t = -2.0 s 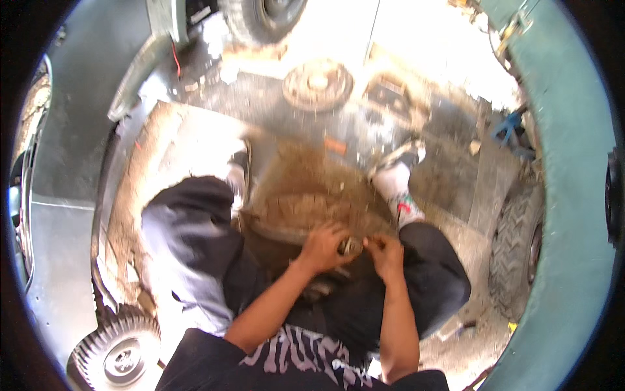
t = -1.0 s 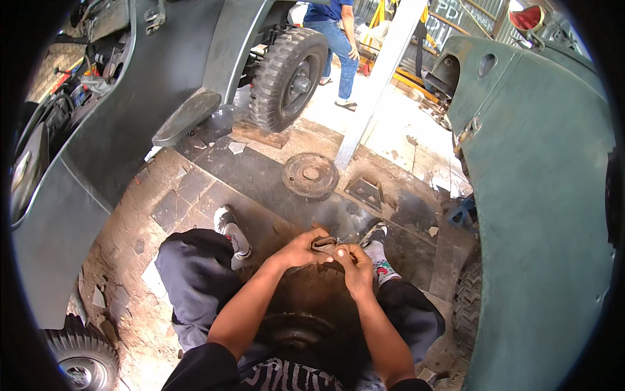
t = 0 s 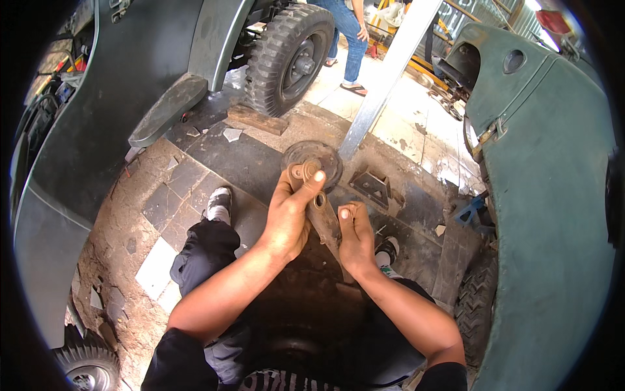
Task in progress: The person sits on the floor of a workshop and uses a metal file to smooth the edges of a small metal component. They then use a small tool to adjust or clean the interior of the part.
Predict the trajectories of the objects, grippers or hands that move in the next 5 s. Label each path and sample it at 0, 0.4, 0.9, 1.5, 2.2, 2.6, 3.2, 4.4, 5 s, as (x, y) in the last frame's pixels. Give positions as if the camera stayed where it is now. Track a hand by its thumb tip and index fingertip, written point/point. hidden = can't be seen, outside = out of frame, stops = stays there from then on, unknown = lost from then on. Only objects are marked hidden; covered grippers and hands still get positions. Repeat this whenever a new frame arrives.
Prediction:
rusty metal pedal arm: (327, 223) (347, 250) (335, 193) (297, 158) (300, 162) (306, 160) (299, 163) (282, 161) (292, 162)
small folded piece of sandpaper: (347, 209) (364, 202) (386, 193) (345, 235) (349, 237) (346, 238) (343, 237) (337, 235) (326, 246)
left hand: (312, 170)/(317, 166) (336, 240)/(346, 249) (349, 230)/(347, 216) (320, 173)/(319, 179) (321, 173)/(321, 179) (329, 180)/(325, 181) (323, 177)/(322, 181) (304, 159)/(296, 162) (304, 162)/(312, 178)
right hand: (344, 208)/(343, 212) (340, 220)/(345, 210) (383, 195)/(380, 196) (340, 237)/(339, 241) (340, 240)/(342, 236) (334, 242)/(340, 238) (336, 241)/(337, 237) (328, 240)/(333, 228) (315, 252)/(322, 242)

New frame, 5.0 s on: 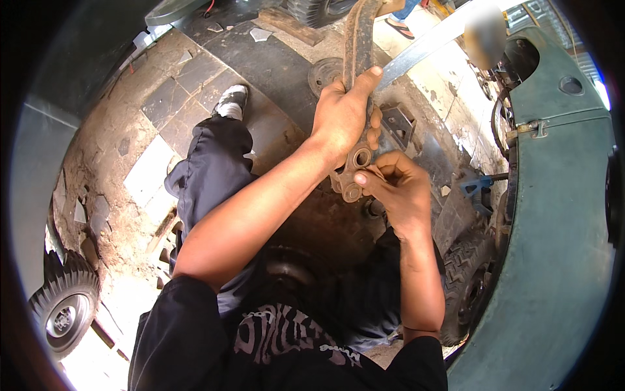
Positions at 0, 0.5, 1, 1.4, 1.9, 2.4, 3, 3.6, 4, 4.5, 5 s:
rusty metal pedal arm: (359, 68) (356, 63) (347, 55) (327, 45) (327, 51) (325, 53) (321, 52) (328, 59) (328, 57) (323, 53) (334, 57)
small folded piece of sandpaper: (371, 172) (368, 168) (364, 171) (384, 165) (375, 165) (372, 169) (375, 173) (367, 164) (373, 166) (374, 183) (363, 178)
left hand: (377, 72)/(374, 93) (375, 71)/(372, 94) (365, 57)/(364, 80) (348, 46)/(358, 68) (349, 52)/(355, 76) (345, 51)/(353, 75) (345, 53)/(353, 79) (351, 58)/(357, 82) (349, 60)/(356, 82) (349, 57)/(353, 81) (354, 56)/(359, 81)
right hand: (357, 176)/(366, 167) (354, 175)/(362, 155) (355, 172)/(362, 159) (377, 167)/(382, 166) (363, 166)/(368, 171) (362, 170)/(359, 154) (366, 167)/(360, 152) (361, 171)/(358, 154) (363, 175)/(361, 156) (364, 178)/(361, 155) (358, 180)/(357, 163)

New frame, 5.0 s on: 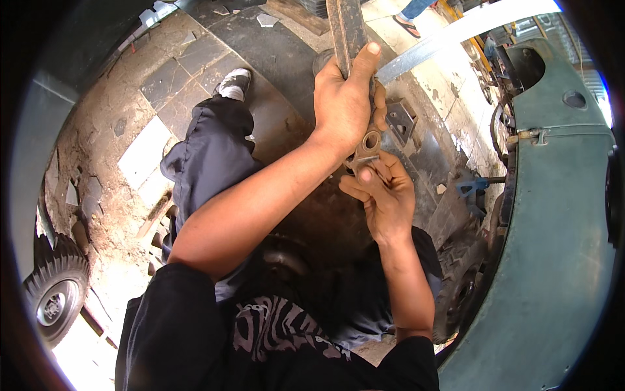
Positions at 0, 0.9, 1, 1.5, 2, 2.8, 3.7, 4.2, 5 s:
rusty metal pedal arm: (352, 44) (336, 42) (326, 34) (323, 40) (317, 41) (330, 47) (331, 50) (322, 46) (318, 43)
small folded piece of sandpaper: (370, 168) (370, 153) (376, 162) (376, 155) (373, 156) (384, 172) (371, 156) (386, 173) (376, 154)
left hand: (374, 45)/(374, 71) (361, 35)/(362, 65) (353, 30)/(357, 59) (347, 34)/(354, 58) (342, 34)/(349, 62) (356, 44)/(360, 74) (356, 45)/(361, 73) (350, 41)/(357, 69) (337, 35)/(350, 61)
right hand: (365, 169)/(365, 153) (361, 156)/(366, 141) (366, 158)/(366, 144) (374, 155)/(367, 145) (369, 155)/(362, 146) (375, 164)/(368, 156) (361, 163)/(360, 153) (373, 163)/(365, 153) (364, 159)/(361, 148)

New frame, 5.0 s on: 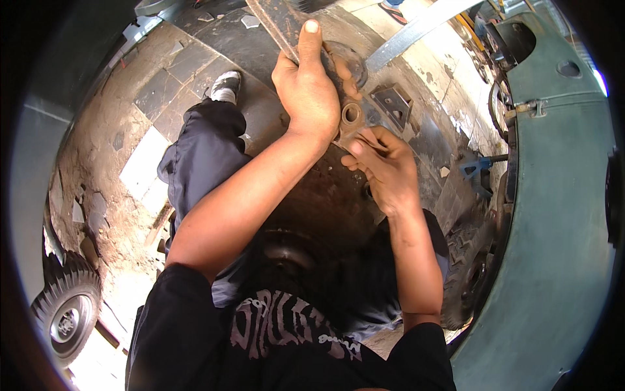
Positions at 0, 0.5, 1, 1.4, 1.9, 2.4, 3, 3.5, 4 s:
rusty metal pedal arm: (291, 34) (300, 37) (291, 37) (298, 39) (297, 37) (293, 35) (312, 39) stops
small folded piece of sandpaper: (365, 138) (361, 140) (372, 149) (372, 146) (398, 143) (376, 147) (374, 148) (373, 144) (373, 141)
left hand: (308, 23)/(327, 47) (321, 27)/(333, 54) (314, 26)/(327, 51) (320, 30)/(331, 55) (316, 25)/(335, 47) (317, 21)/(328, 47) (336, 25)/(338, 47) stops
right hand: (353, 144)/(350, 134) (346, 147)/(347, 136) (361, 146)/(355, 137) (361, 144)/(355, 139) (394, 140)/(391, 134) (370, 149)/(377, 140) (366, 143)/(374, 141) stops

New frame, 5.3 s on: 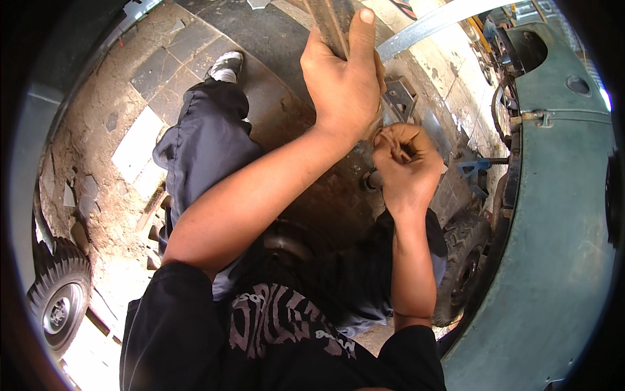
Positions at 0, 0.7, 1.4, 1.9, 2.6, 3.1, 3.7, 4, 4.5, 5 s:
rusty metal pedal arm: (338, 25) (330, 22) (331, 23) (339, 23) (382, 2) (372, 37) (349, 35) (366, 44) (374, 51) (368, 47)
small folded piece of sandpaper: (391, 143) (387, 131) (386, 139) (410, 138) (391, 103) (350, 131) (353, 131) (342, 140) (334, 143) (364, 150)
left hand: (364, 10)/(370, 43) (357, 7)/(357, 34) (360, 16)/(359, 42) (367, 20)/(367, 48) (404, 1)/(398, 29) (389, 39)/(379, 64) (366, 35)/(363, 62) (384, 47)/(372, 72) (391, 56)/(376, 80) (386, 56)/(375, 81)
right hand: (379, 142)/(385, 135) (376, 131)/(383, 126) (376, 133)/(384, 128) (404, 140)/(408, 131) (375, 114)/(382, 98) (342, 142)/(346, 126) (338, 138)/(358, 120) (330, 150)/(334, 122) (326, 158)/(325, 132) (344, 158)/(338, 137)

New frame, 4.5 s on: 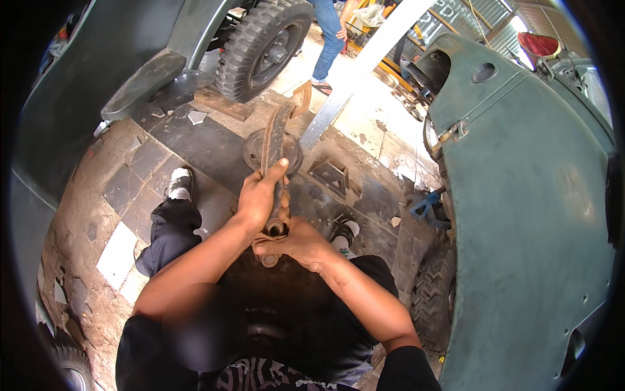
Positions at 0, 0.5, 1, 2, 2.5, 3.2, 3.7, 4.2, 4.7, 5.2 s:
rusty metal pedal arm: (273, 159) (270, 158) (270, 157) (273, 156) (255, 140) (251, 140) (251, 141) (244, 138) (251, 139) (257, 145)
small folded piece of sandpaper: (266, 239) (286, 238) (288, 237) (291, 236) (316, 211) (290, 221) (288, 220) (296, 217) (287, 220) (292, 227)
left hand: (286, 159)/(282, 181) (283, 160)/(283, 181) (283, 159)/(282, 180) (288, 154)/(286, 176) (270, 140)/(273, 160) (265, 138)/(270, 158) (266, 142)/(271, 161) (258, 139)/(267, 158) (266, 139)/(272, 160) (272, 145)/(277, 166)
right hand: (261, 251)/(259, 231) (270, 248)/(266, 233) (273, 249)/(269, 235) (280, 248)/(272, 230) (309, 216)/(305, 212) (281, 224)/(282, 222) (276, 223)/(281, 214) (296, 216)/(291, 215) (283, 225)/(284, 222) (285, 234)/(284, 210)

